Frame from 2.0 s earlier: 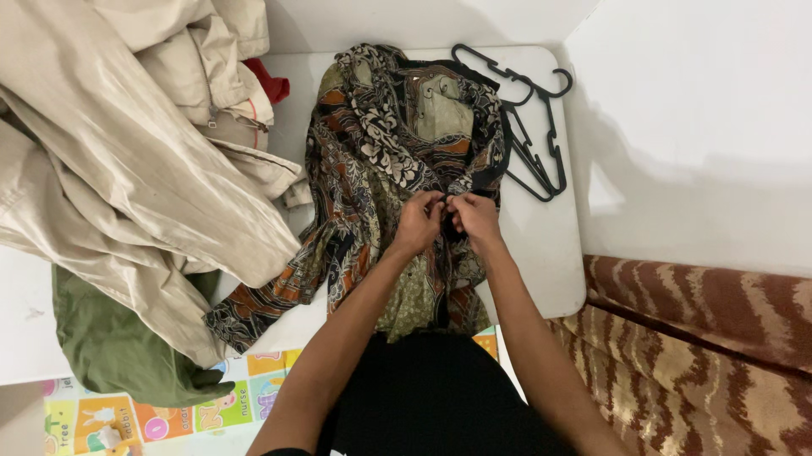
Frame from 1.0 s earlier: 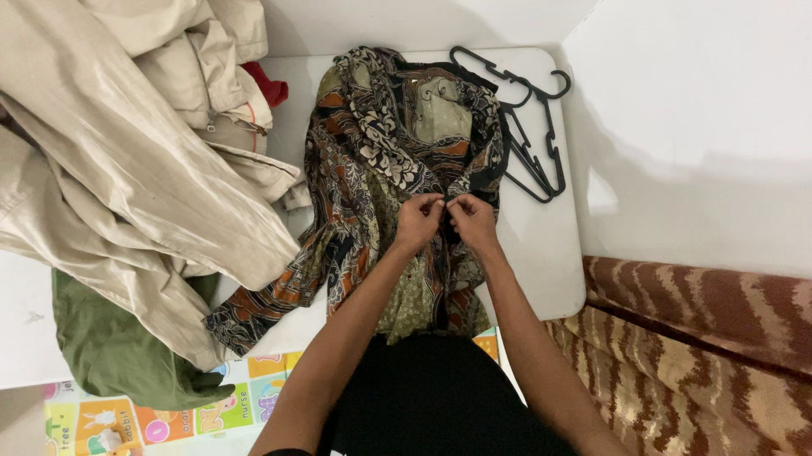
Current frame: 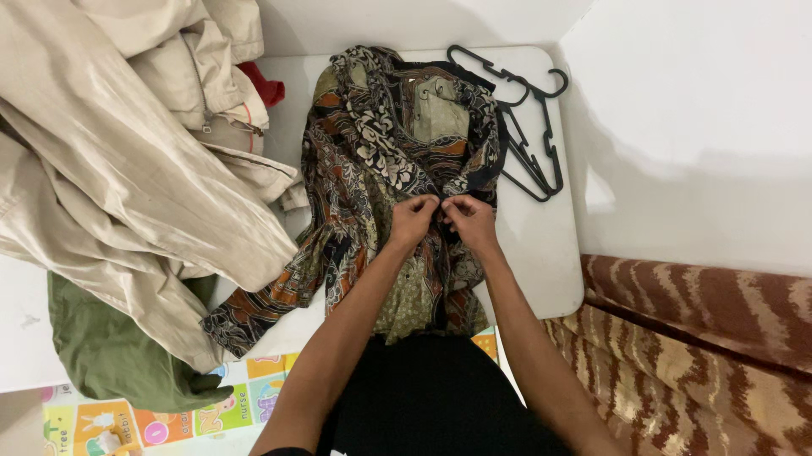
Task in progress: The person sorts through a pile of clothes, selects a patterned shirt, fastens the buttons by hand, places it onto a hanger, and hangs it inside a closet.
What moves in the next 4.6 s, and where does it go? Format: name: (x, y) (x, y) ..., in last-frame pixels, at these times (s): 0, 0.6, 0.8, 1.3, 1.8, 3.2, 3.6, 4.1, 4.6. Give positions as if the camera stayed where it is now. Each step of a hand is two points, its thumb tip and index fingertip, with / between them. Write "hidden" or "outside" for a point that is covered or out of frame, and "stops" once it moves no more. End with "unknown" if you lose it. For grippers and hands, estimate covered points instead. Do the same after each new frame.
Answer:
left hand: (435, 201)/(437, 200) (434, 202)/(436, 201) (432, 202)/(434, 201) (435, 204)/(436, 206) (427, 203)/(424, 204) (414, 165)/(412, 167) (428, 162)/(429, 162) stops
right hand: (446, 203)/(443, 204) (447, 203)/(443, 209) (444, 204)/(442, 212) (444, 204)/(441, 209) (443, 210)/(445, 213) (467, 175)/(473, 186) (446, 168)/(451, 168) (452, 166)/(452, 173) (443, 170)/(445, 175)

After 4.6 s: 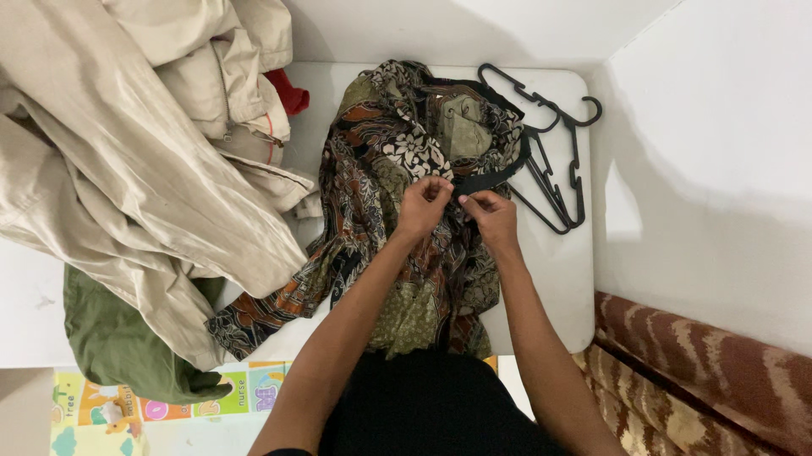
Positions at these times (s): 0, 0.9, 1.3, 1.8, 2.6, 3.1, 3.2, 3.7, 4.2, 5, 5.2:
right hand: (462, 199)/(463, 203) (469, 194)/(479, 193) (469, 195)/(471, 196) (461, 197)/(467, 194) stops

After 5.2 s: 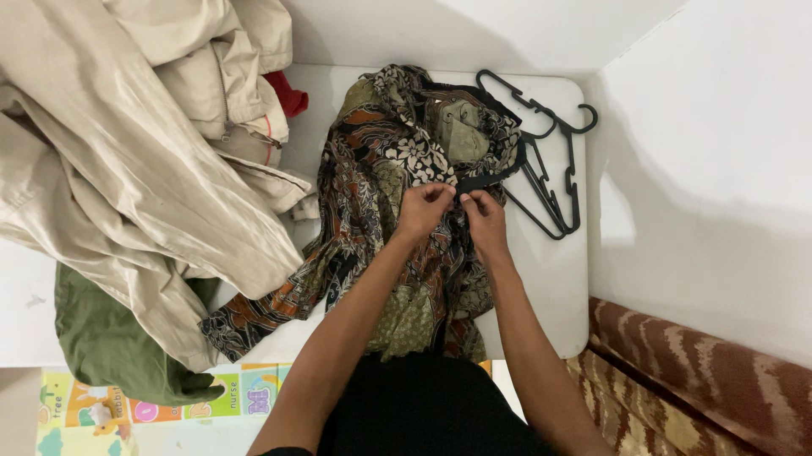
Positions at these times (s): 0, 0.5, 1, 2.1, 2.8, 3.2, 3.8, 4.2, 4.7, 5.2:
left hand: (451, 191)/(453, 191) (453, 191)/(455, 194) (449, 191)/(455, 192) (445, 192)/(442, 193) (422, 164)/(415, 157) (422, 149)/(422, 143) (428, 153)/(427, 156) (427, 171)/(424, 173) (434, 184)/(431, 185) (440, 199)/(437, 201)
right hand: (464, 198)/(461, 202) (467, 199)/(464, 198) (456, 200)/(460, 199) (459, 195)/(456, 196) (466, 182)/(464, 193) (461, 179)/(467, 195) (466, 177)/(464, 190) (472, 181)/(488, 185) (474, 175)/(474, 190) (472, 177)/(473, 181)

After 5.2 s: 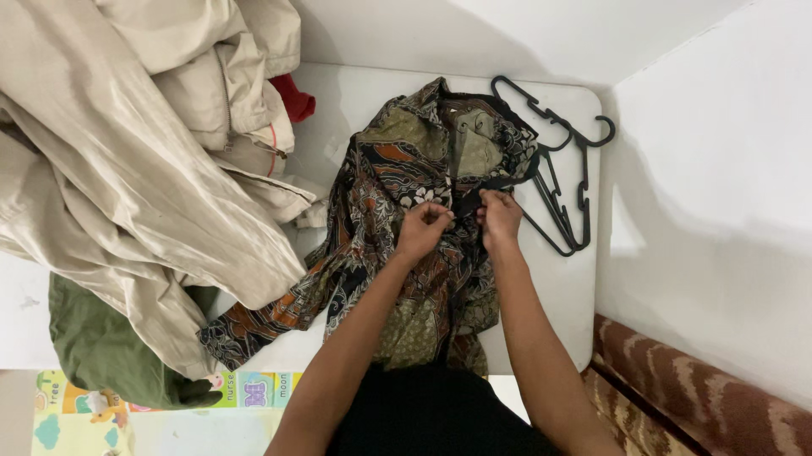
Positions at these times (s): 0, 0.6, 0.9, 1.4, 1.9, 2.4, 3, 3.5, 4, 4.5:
left hand: (449, 213)/(447, 214) (449, 174)/(450, 171) (464, 169)/(464, 168) (461, 174)/(459, 173) (464, 174)/(461, 174) (466, 178)/(467, 177) (462, 177)/(460, 174) (465, 176)/(465, 176) (471, 179)/(470, 177) (466, 178)/(462, 182)
right hand: (484, 191)/(485, 195) (497, 183)/(501, 181) (483, 180)/(481, 181) (472, 182)/(470, 183) (474, 185)/(473, 183) (480, 183)/(478, 176) (476, 182)/(476, 186) (477, 184)/(475, 187) (480, 184)/(479, 184) (470, 185)/(469, 186)

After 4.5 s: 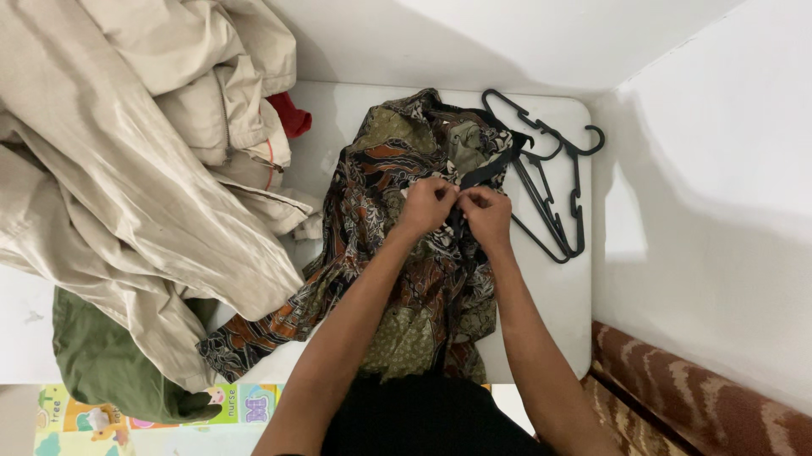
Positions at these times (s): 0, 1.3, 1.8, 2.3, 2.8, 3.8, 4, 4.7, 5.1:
black plastic hanger: (530, 193) (529, 183) (530, 182) (568, 163) (606, 154) (469, 124) (455, 122) (419, 103) (413, 95)
left hand: (457, 188)/(453, 192) (419, 176)/(413, 173) (419, 145)/(413, 138) (421, 137)/(398, 133) (412, 131)/(401, 128) (427, 118)/(426, 103) (405, 106)/(403, 94) (389, 106)/(391, 93) (378, 109)/(382, 92)
right hand: (460, 195)/(460, 196) (538, 184)/(547, 177) (543, 189)/(548, 186) (594, 171)/(592, 168) (648, 155)/(646, 155) (485, 111)/(488, 110) (474, 109)/(478, 108) (502, 124)/(523, 124) (526, 126)/(532, 133)

